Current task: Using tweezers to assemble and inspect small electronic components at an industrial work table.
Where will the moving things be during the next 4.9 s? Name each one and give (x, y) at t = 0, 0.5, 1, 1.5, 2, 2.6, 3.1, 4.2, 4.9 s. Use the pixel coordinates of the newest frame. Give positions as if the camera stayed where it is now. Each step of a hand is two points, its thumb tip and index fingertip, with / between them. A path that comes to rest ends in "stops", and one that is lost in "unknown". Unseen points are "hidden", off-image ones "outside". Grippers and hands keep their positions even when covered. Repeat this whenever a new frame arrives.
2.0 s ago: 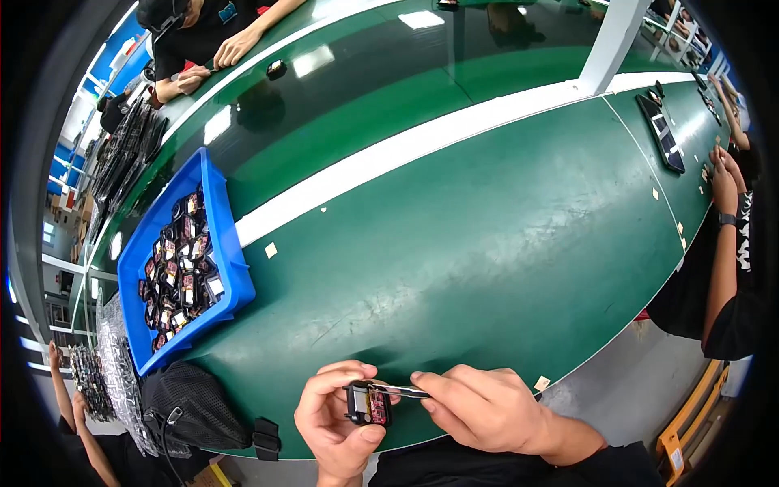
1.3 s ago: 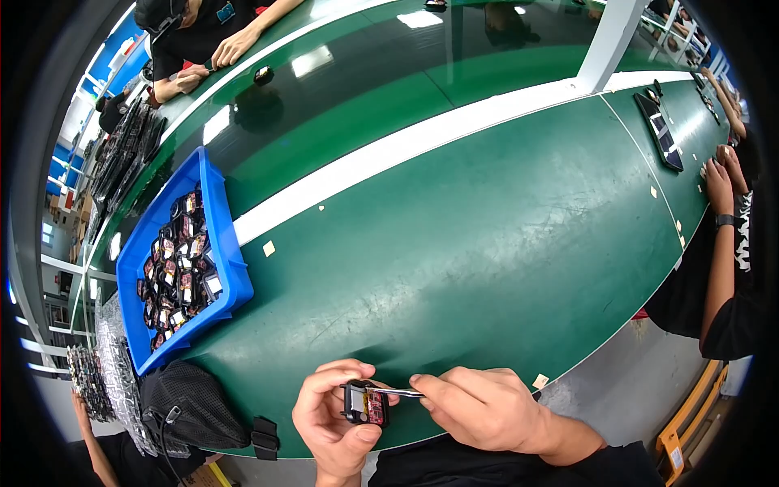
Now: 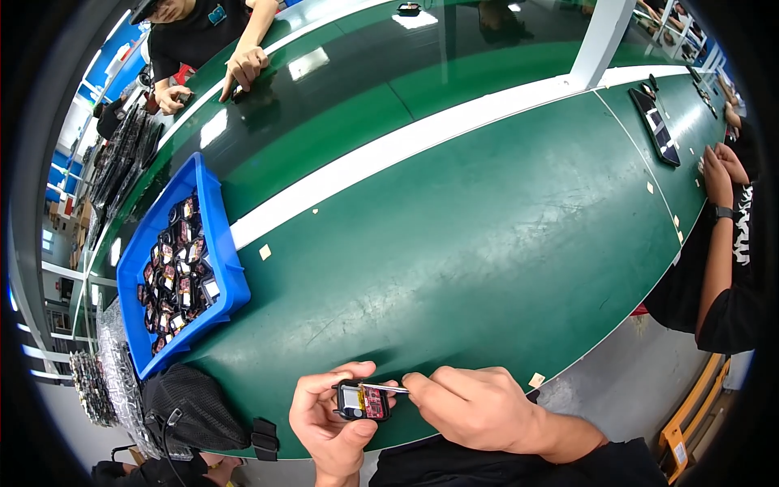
metal tweezers: (392, 390) (404, 385) (405, 385) (404, 388) (406, 390) (412, 396) (417, 399) (559, 271) (501, 308)
small black electronic module: (362, 401) (330, 398) (165, 346) (178, 311) (198, 295) stops
small black electronic module: hidden hidden hidden hidden hidden hidden (648, 184) (599, 207) (507, 290)
left hand: (368, 422)/(341, 371) (335, 417)/(307, 366) (172, 353)/(132, 331) (188, 317)/(156, 300) (200, 325)/(178, 314) (396, 413)/(394, 391) (402, 406)/(395, 394) (381, 396)/(385, 387) (389, 398)/(391, 386)
right hand: (426, 395)/(413, 381) (428, 393)/(423, 380) (429, 391)/(420, 381) (428, 392)/(417, 382) (426, 393)/(415, 381) (424, 404)/(417, 382) (420, 404)/(411, 383) (551, 272)/(591, 218) (503, 311)/(509, 282)

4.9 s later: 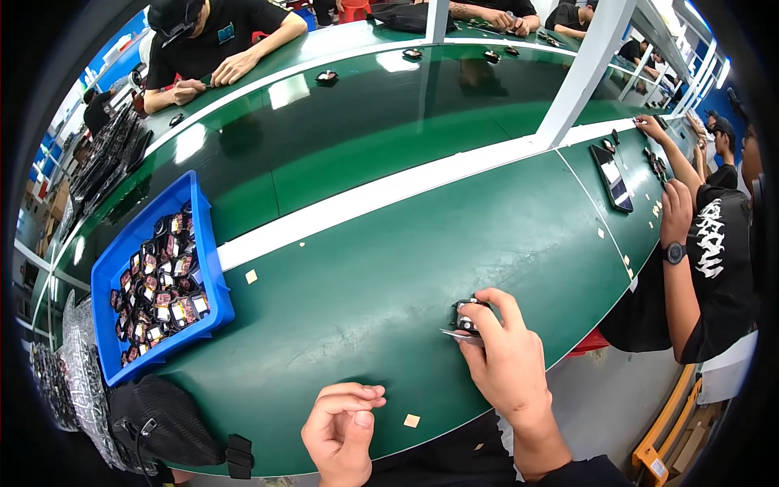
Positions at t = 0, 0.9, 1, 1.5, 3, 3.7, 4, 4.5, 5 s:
metal tweezers: (463, 336) (391, 406) (390, 407) (369, 392) (371, 397) (367, 394) (378, 393) stops
small black electronic module: (470, 317) (338, 395) (338, 395) (343, 396) (339, 398) (344, 395) (319, 398) (165, 328) hidden
left hand: (366, 411)/(367, 402) (329, 424)/(329, 379) (324, 423)/(328, 377) (328, 429)/(331, 377) (319, 426)/(331, 377) (327, 425)/(332, 376) (290, 434)/(289, 377) (174, 335)/(155, 323) (213, 311)/(181, 282)
right hand: (465, 339)/(470, 314) (377, 420)/(391, 393) (379, 416)/(390, 391) (383, 399)/(382, 380) (385, 403)/(385, 390) stops

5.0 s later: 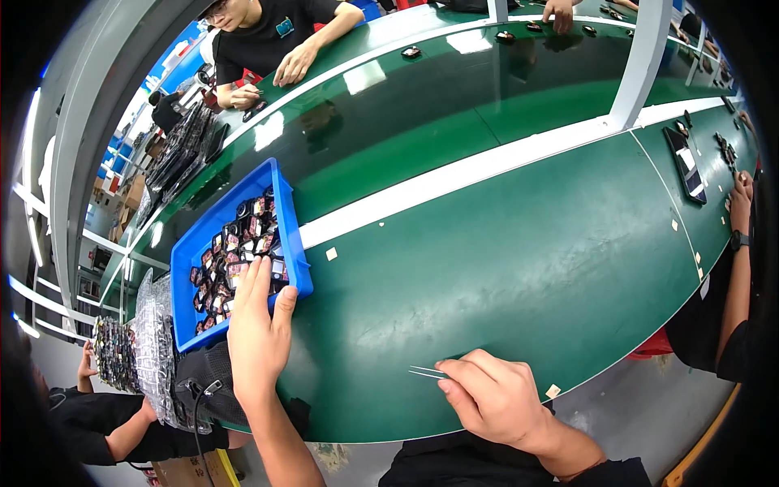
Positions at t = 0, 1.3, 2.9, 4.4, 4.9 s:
metal tweezers: (435, 373) (436, 375) (515, 335) (456, 372) (523, 356)
left hand: (291, 287)/(261, 260) (273, 232)/(258, 209) outside unknown
right hand: (445, 380)/(444, 369) (444, 383)/(443, 371) (518, 344)/(500, 339) (450, 375)/(440, 359) (523, 359)/(526, 338)

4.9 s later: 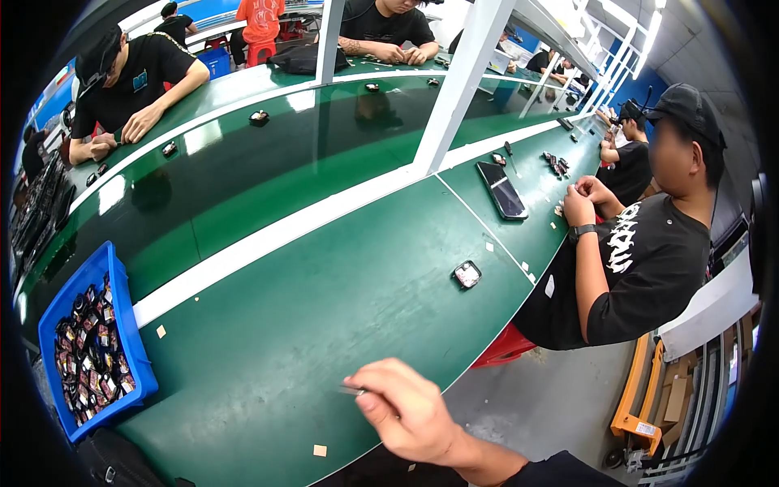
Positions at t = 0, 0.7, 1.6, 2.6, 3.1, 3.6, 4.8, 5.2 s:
metal tweezers: (357, 391) (416, 312) (332, 412) (311, 416) (306, 413) (309, 412) (307, 413) (301, 412)
small black electronic module: (467, 275) (409, 312) (279, 424) (284, 423) (281, 423) (285, 424) stops
right hand: (357, 393)/(353, 375) (396, 331)/(419, 317) (318, 437)/(315, 401) (317, 419)/(319, 408) (314, 422)/(315, 406) (316, 418)/(318, 405) (317, 416)/(320, 408) (314, 418)/(313, 409)

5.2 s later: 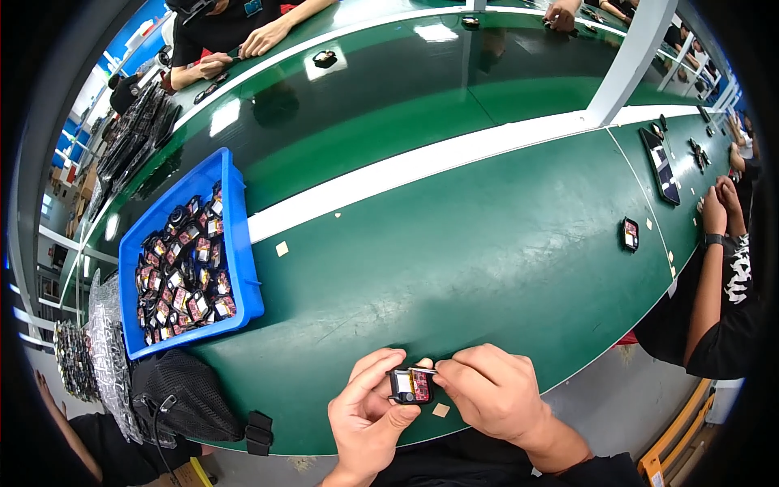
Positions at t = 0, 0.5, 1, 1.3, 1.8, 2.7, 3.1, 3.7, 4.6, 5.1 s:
metal tweezers: (427, 370) (493, 350) (551, 308) (576, 287) (469, 411) (414, 391) (416, 397) (418, 394) (414, 390) (427, 393)
small black electronic module: (411, 386) (217, 318) (225, 307) stops
small black electronic module: (629, 234) (629, 234) (629, 234) (574, 254) (430, 405) (398, 407) (399, 410) (400, 408) (399, 403) (312, 395)
left hand: (424, 406)/(400, 354) (231, 331)/(191, 296) (315, 359)/(295, 334) (416, 405)/(406, 379) (439, 428)/(408, 371) (402, 432)/(382, 376) (401, 433)/(387, 377) (405, 430)/(387, 377) (400, 424)/(385, 376) (316, 427)/(293, 357)
right hand: (439, 378)/(445, 371) (495, 356)/(498, 348) (637, 254)/(650, 230) (571, 285)/(579, 259) (429, 426)/(447, 402) (428, 402)/(424, 380) (434, 401)/(428, 386) (432, 399)/(427, 384) (435, 397)/(426, 383) (436, 399)/(432, 384)

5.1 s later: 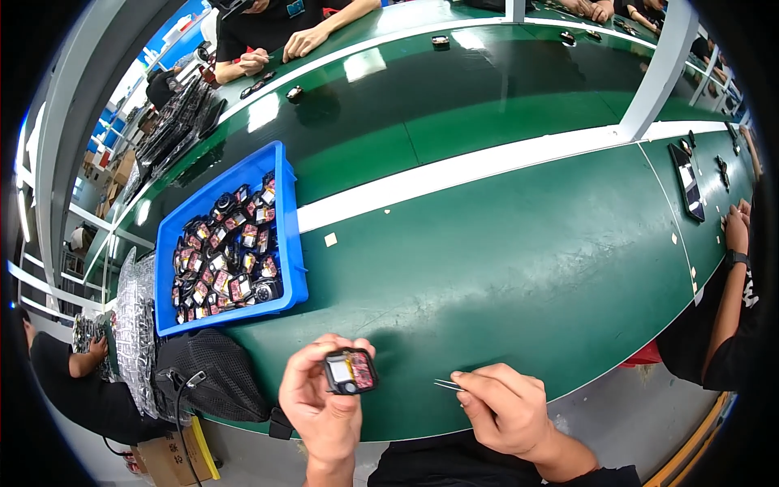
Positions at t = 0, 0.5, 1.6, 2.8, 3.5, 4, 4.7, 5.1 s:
metal tweezers: (453, 385) (447, 386) (450, 403) (582, 309) (490, 423) (479, 446) (449, 370) (450, 371)
small black electronic module: (349, 371) (244, 294) hidden hidden hidden hidden hidden hidden
small black electronic module: hidden hidden hidden (642, 254) (476, 385) (451, 417) (427, 377) (439, 379)
left hand: (347, 406)/(329, 340) (250, 303)/(223, 289) (444, 408)/(434, 380) (435, 402)/(430, 393) (443, 422)/(429, 373) (437, 440)/(442, 372) (429, 411)/(413, 350) (441, 415)/(423, 354)
right hand: (460, 392)/(458, 376) (456, 391)/(454, 380) (470, 383)/(467, 349) (577, 316)/(592, 290) (478, 399)/(490, 381) (456, 425)/(470, 413) (463, 381)/(463, 357) (465, 384)/(463, 357)

